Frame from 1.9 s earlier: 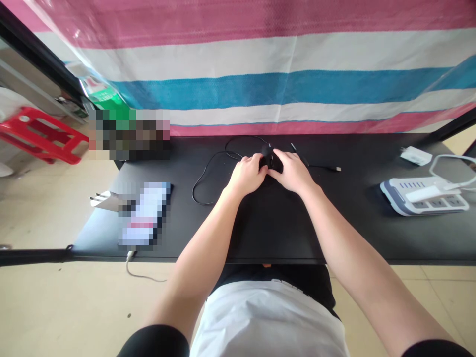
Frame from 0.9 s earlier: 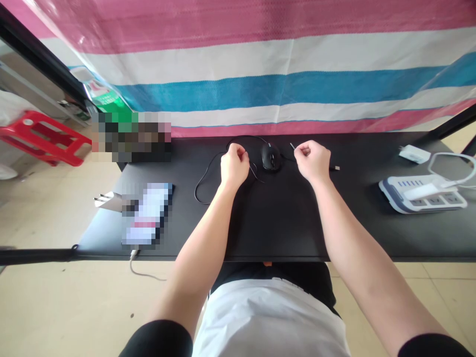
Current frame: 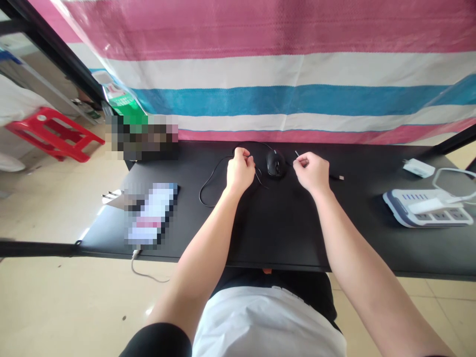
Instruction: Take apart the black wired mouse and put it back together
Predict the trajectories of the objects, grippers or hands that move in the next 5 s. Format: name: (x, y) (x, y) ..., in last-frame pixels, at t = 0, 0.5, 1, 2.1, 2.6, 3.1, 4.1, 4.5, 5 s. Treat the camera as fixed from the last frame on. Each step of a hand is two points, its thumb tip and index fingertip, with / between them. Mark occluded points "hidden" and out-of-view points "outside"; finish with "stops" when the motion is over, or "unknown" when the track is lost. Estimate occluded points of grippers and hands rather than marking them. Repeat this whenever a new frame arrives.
left hand: (249, 159)/(249, 157) (246, 160)/(247, 160) (265, 169)/(264, 164) (284, 184)/(269, 161) (273, 170)/(264, 159) (272, 162)/(268, 172) (263, 169)/(265, 160) (272, 183)/(272, 164) (270, 181)/(269, 160)
right hand: (296, 163)/(295, 165) (293, 164)/(291, 167) (290, 164)/(287, 164) (282, 160)/(285, 156) (278, 162)/(278, 155) (282, 171)/(282, 147) (274, 184)/(275, 165) (275, 185)/(274, 165) (299, 165)/(301, 153)

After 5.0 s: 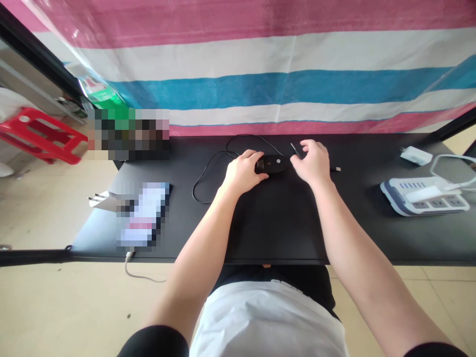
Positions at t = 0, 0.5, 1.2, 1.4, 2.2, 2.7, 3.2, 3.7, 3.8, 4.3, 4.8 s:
black-handled screwdriver: (296, 151) (298, 153) (307, 139) (308, 138) (301, 146) stops
right hand: (294, 157)/(297, 145) (298, 166)/(301, 154) (304, 139)/(305, 140) (306, 137)/(307, 135) (304, 141)/(304, 134) (302, 142)/(311, 126) (299, 144)/(304, 129) (296, 142)/(307, 132) stops

